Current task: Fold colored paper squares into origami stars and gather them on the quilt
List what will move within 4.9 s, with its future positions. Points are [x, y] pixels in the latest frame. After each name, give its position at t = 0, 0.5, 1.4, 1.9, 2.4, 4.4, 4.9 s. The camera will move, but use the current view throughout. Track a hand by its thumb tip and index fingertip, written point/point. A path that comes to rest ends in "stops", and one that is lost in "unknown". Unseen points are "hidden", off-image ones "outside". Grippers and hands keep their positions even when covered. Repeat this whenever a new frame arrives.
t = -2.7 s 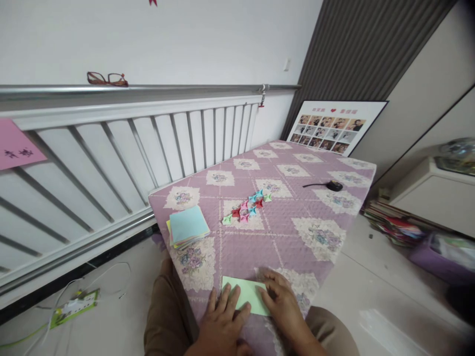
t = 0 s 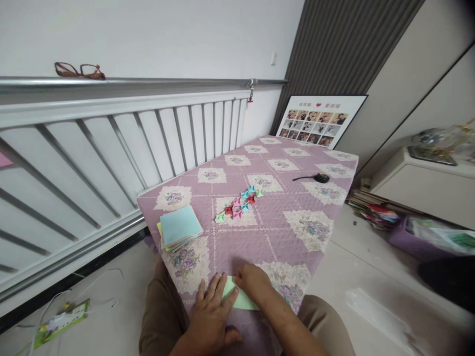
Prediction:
light green origami paper: [239, 295] [243, 293] [251, 292] [241, 290] [238, 292] [243, 290] [254, 291]
right hand: [237, 278]/[238, 280] [256, 280]/[254, 275] [229, 310]/[225, 279] [232, 324]/[232, 283] [254, 324]/[250, 286] [228, 304]/[225, 298] [230, 300]/[224, 292]

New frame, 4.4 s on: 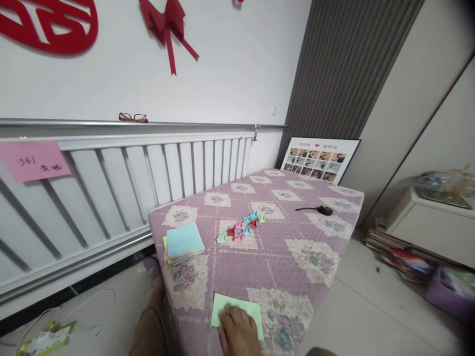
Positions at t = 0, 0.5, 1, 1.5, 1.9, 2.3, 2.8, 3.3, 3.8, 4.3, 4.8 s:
light green origami paper: [237, 312] [249, 313] [242, 313] [236, 312] [236, 312] [236, 336] [239, 336] stops

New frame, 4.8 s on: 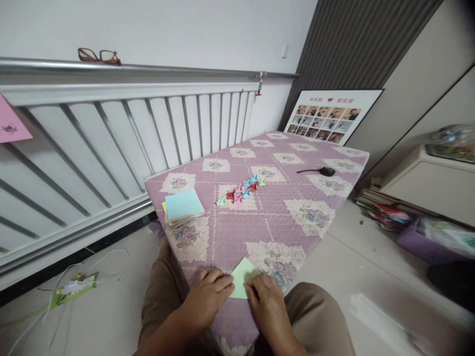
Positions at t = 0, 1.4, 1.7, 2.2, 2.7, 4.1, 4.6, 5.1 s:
light green origami paper: [242, 278] [243, 278] [243, 278] [240, 278] [226, 261] [227, 266] [228, 263] [229, 262]
left hand: [230, 297]/[237, 288] [223, 296]/[223, 295] [223, 296]/[224, 294] [226, 284]/[229, 285] [192, 261]/[197, 256] [211, 281]/[223, 278] [213, 266]/[212, 270] [213, 261]/[209, 265]
right hand: [248, 285]/[247, 289] [245, 298]/[244, 298] [244, 296]/[245, 299] [244, 289]/[243, 298] [234, 265]/[239, 276] [236, 272]/[232, 272] [229, 274]/[233, 278] [230, 268]/[233, 275]

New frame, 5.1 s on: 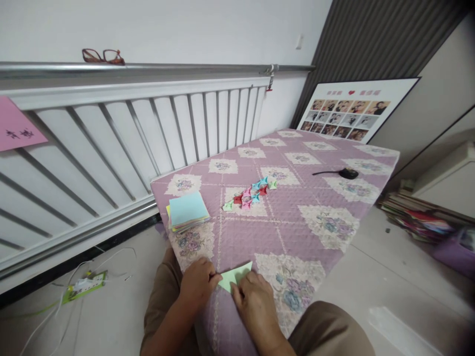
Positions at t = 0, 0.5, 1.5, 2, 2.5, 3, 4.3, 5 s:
light green origami paper: [235, 276] [234, 277] [231, 281] [234, 279] [234, 283] [237, 288] [215, 324] outside
left hand: [217, 274]/[213, 279] [216, 274]/[211, 277] [238, 320]/[243, 294] [242, 325]/[245, 298] [240, 329]/[246, 303] [236, 333]/[247, 312] [202, 323]/[207, 314] [218, 355]/[224, 347]
right hand: [236, 283]/[239, 292] [236, 284]/[240, 288] [243, 269]/[250, 274] [247, 256]/[248, 251] [238, 283]/[237, 269] [242, 286]/[241, 280] [218, 334]/[217, 319] outside

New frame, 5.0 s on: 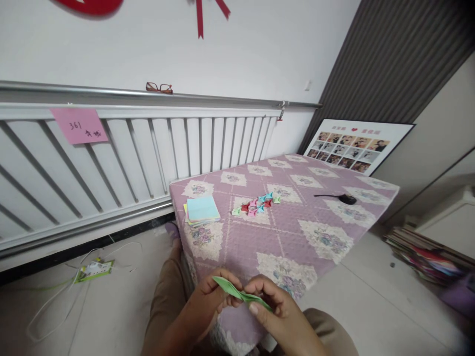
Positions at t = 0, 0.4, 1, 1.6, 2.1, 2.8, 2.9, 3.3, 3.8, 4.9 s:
light green origami paper: [240, 294] [237, 295] [233, 292] stops
right hand: [247, 299]/[245, 297] [245, 303]/[243, 300] [245, 302]/[243, 300] [241, 299]/[242, 303] [241, 298]/[240, 303] stops

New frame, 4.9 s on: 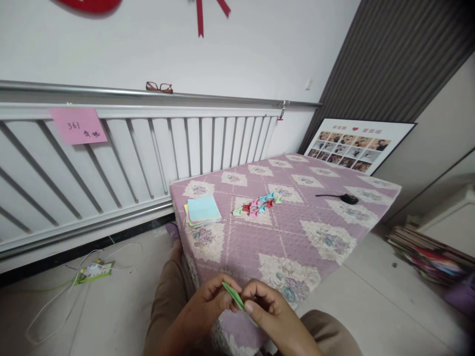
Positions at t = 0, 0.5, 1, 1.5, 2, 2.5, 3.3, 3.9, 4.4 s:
light green origami paper: [236, 298] [235, 297] [229, 294] [225, 291] [227, 293] [229, 294] [230, 283] [239, 288] [244, 289]
left hand: [233, 294]/[238, 293] [233, 294]/[238, 298] [237, 301]/[238, 289] [231, 304]/[236, 287] [234, 301]/[236, 287] [232, 302]/[236, 286] [236, 287]/[232, 263] [234, 286]/[237, 276] [235, 282]/[240, 274]
right hand: [242, 299]/[244, 308] [242, 299]/[245, 308] [240, 300]/[246, 309] [238, 299]/[244, 310] [240, 296]/[245, 307] [243, 296]/[240, 299] [242, 288]/[241, 298] [245, 285]/[246, 293] [247, 284]/[245, 273]

